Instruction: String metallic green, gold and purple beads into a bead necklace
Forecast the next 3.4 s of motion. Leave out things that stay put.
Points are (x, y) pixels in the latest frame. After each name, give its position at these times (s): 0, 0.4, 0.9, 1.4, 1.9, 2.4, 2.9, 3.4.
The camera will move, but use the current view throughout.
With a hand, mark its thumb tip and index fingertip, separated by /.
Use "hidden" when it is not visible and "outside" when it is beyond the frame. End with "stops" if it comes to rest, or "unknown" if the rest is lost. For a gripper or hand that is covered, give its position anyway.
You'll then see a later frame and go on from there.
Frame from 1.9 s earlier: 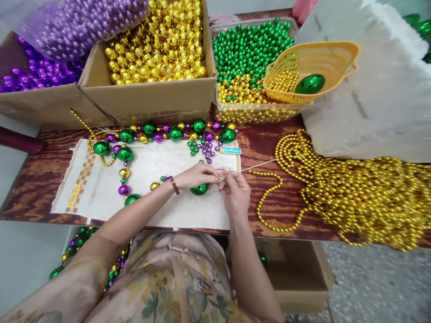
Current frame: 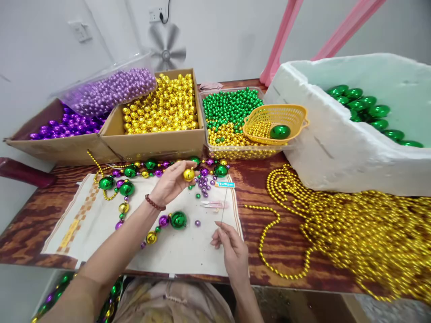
gold bead: (189, 175) (191, 185) (188, 183) (190, 186) (194, 194) (222, 225) (223, 225) (211, 227)
long beading needle: (223, 212) (209, 219) (201, 223) (199, 221) (200, 217) (224, 213) (226, 215) (208, 217)
left hand: (190, 163)/(195, 162) (189, 178)/(195, 178) (183, 173)/(188, 177) (186, 177)/(192, 178) (192, 190)/(198, 187) (191, 192)/(194, 192) (198, 196)/(201, 196) (200, 186)/(204, 184)
right hand: (220, 228)/(215, 224) (210, 236)/(204, 230) (204, 239)/(197, 232) (204, 237)/(197, 231) (202, 227)/(196, 224) (217, 237)/(213, 235) (219, 237)/(215, 233) (216, 240)/(209, 239)

